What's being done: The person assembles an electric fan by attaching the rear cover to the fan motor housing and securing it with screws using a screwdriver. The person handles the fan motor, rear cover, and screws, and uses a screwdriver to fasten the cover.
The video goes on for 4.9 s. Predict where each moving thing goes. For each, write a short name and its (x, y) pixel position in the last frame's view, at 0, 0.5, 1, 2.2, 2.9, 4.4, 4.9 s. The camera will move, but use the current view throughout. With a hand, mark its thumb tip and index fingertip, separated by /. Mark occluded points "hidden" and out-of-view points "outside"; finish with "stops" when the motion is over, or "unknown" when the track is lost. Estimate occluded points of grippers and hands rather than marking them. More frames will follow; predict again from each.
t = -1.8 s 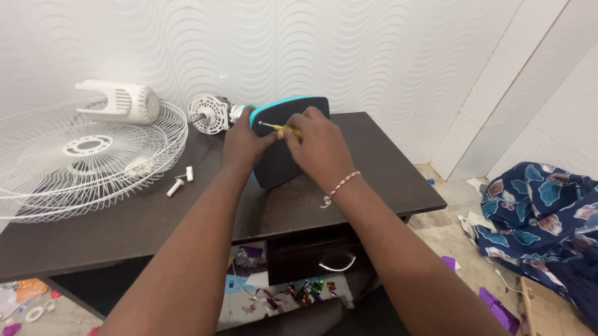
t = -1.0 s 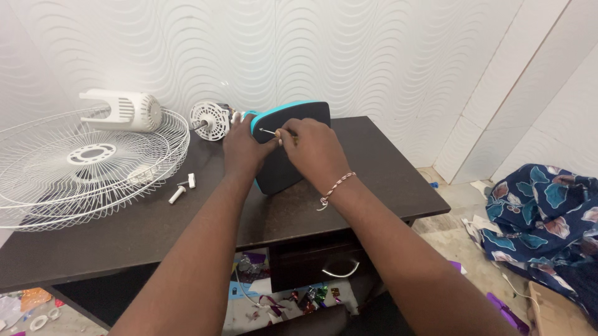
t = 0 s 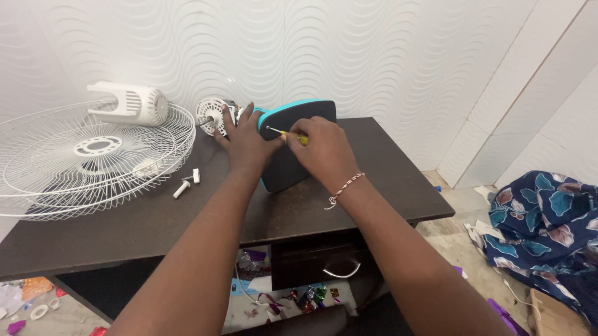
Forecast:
teal fan stand with black base plate and motor: (292, 148) (290, 146) (290, 146) (289, 143) (289, 144) (288, 140) (286, 132)
yellow-handled screwdriver: (291, 136) (288, 132) (284, 134) (284, 129) (279, 132) (358, 159) (349, 157)
small silver screw: (268, 127) (266, 126) (264, 125) (262, 122) (261, 123) (260, 125) (264, 115)
left hand: (286, 142)/(261, 114) (287, 140)/(259, 110) (285, 139)/(257, 108) (285, 137)/(257, 111) (285, 137)/(255, 110) (280, 135)/(256, 109) (277, 150)/(257, 130)
right hand: (286, 136)/(294, 135) (288, 131)/(295, 131) (290, 132)/(300, 137) (283, 125)/(296, 133) (279, 131)/(289, 138) (358, 164)/(365, 160) (347, 163)/(353, 157)

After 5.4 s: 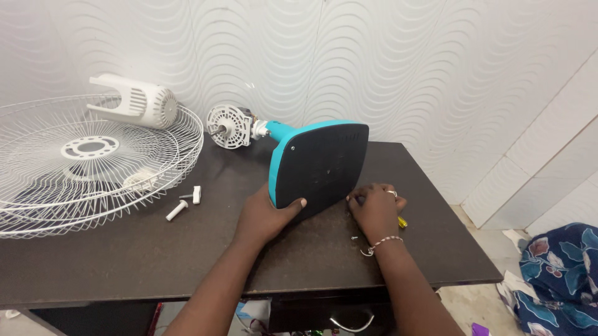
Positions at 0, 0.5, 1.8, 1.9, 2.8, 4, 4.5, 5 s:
teal fan stand with black base plate and motor: (314, 168) (315, 163) (304, 136) (304, 140) (307, 138) stops
small silver screw: (292, 147) (299, 126) (276, 86) (273, 92) (283, 88) stops
small silver screw: (349, 198) (365, 179) (352, 182) (353, 183) hidden (351, 183) stops
left hand: (303, 203)/(288, 181) (299, 189)/(287, 182) (348, 180)/(337, 170) (347, 180)/(338, 170) (348, 183)/(333, 171) stops
right hand: (350, 199)/(352, 197) (365, 178)/(370, 181) (355, 181)/(354, 182) (357, 179)/(357, 180) (374, 185)/(373, 180) (355, 186)/(354, 183) stops

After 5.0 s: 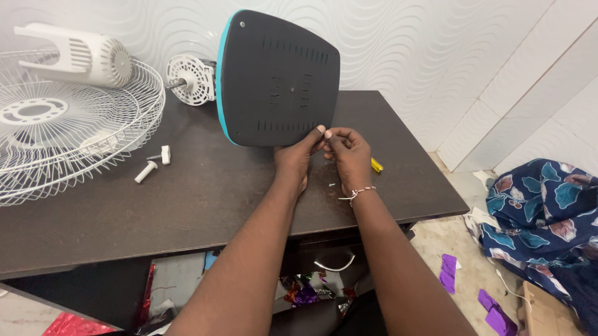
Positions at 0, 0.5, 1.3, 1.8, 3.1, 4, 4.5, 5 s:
yellow-handled screwdriver: (374, 163) (374, 163) (362, 152) (355, 141) (359, 145) (362, 141) stops
small silver screw: (242, 24) (242, 25) (258, 23) (259, 21) (258, 22) (254, 26) (257, 22) (256, 22)
right hand: (328, 134)/(329, 133) (326, 135)/(327, 134) (360, 158)/(370, 151) (361, 146)/(364, 138) (363, 149)/(364, 143) (372, 135)/(370, 136) (364, 136)/(375, 129) (369, 136)/(383, 125)

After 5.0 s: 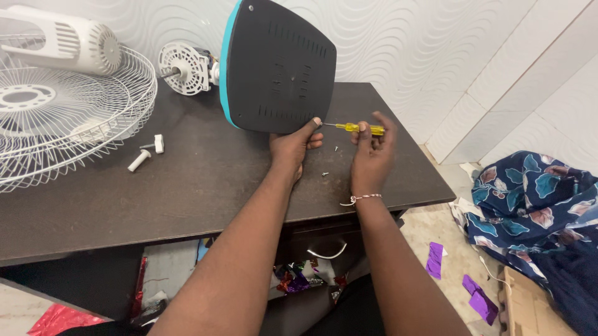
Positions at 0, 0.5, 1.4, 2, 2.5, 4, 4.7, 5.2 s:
yellow-handled screwdriver: (355, 128) (355, 128) (351, 133) (348, 138) (350, 130) (351, 125) (349, 129) (349, 129)
small silver screw: (250, 7) (251, 5) (248, 11) (252, 5) (253, 3) (256, 3) (256, 4) (262, 3)
right hand: (363, 125)/(377, 115) (363, 123)/(369, 119) (352, 128)/(359, 131) (355, 126)/(354, 150) (349, 134)/(360, 123) (356, 130)/(363, 121) (349, 135)/(360, 125) (348, 123)/(358, 135)

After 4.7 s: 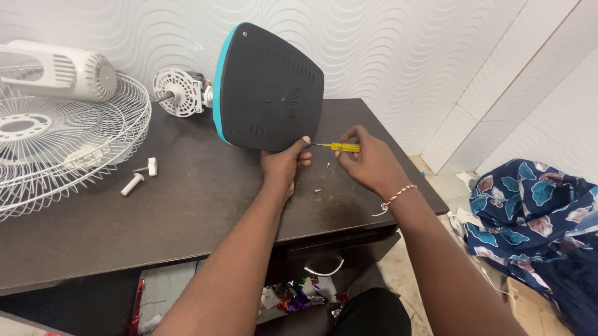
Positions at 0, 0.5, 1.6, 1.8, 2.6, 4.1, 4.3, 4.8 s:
right hand: (338, 152)/(349, 142) (337, 141)/(347, 152) (338, 143)/(342, 140) (336, 155)/(339, 145) (334, 153)/(342, 150) (333, 151)/(337, 151) (330, 147)/(339, 155) (332, 153)/(334, 148)

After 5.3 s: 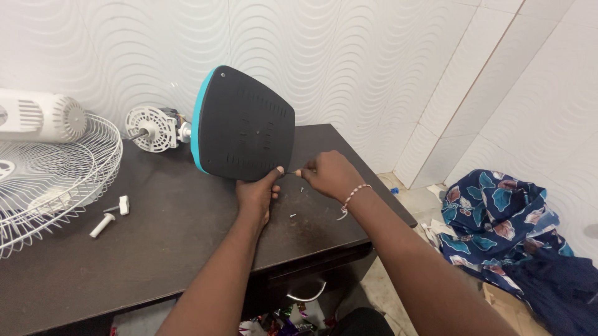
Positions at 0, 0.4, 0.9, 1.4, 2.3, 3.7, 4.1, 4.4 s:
teal fan stand with black base plate and motor: (243, 125) (242, 124) (244, 124) (245, 123) (249, 124) (246, 146) (240, 161) (240, 163)
small silver screw: (223, 75) (221, 74) (223, 75) (225, 73) (233, 72) (228, 102) hidden hidden
left hand: (282, 169)/(269, 165) (282, 169)/(271, 167) (283, 169)/(270, 167) (285, 168)/(268, 166) (286, 168)/(278, 166) (224, 157)/(216, 158) (248, 123)/(229, 104) (268, 131)/(245, 114)
right hand: (299, 172)/(306, 170) (299, 172)/(308, 175) (299, 174)/(303, 172) (302, 169)/(309, 177) (313, 187)/(312, 176) (305, 192)/(304, 190) stops

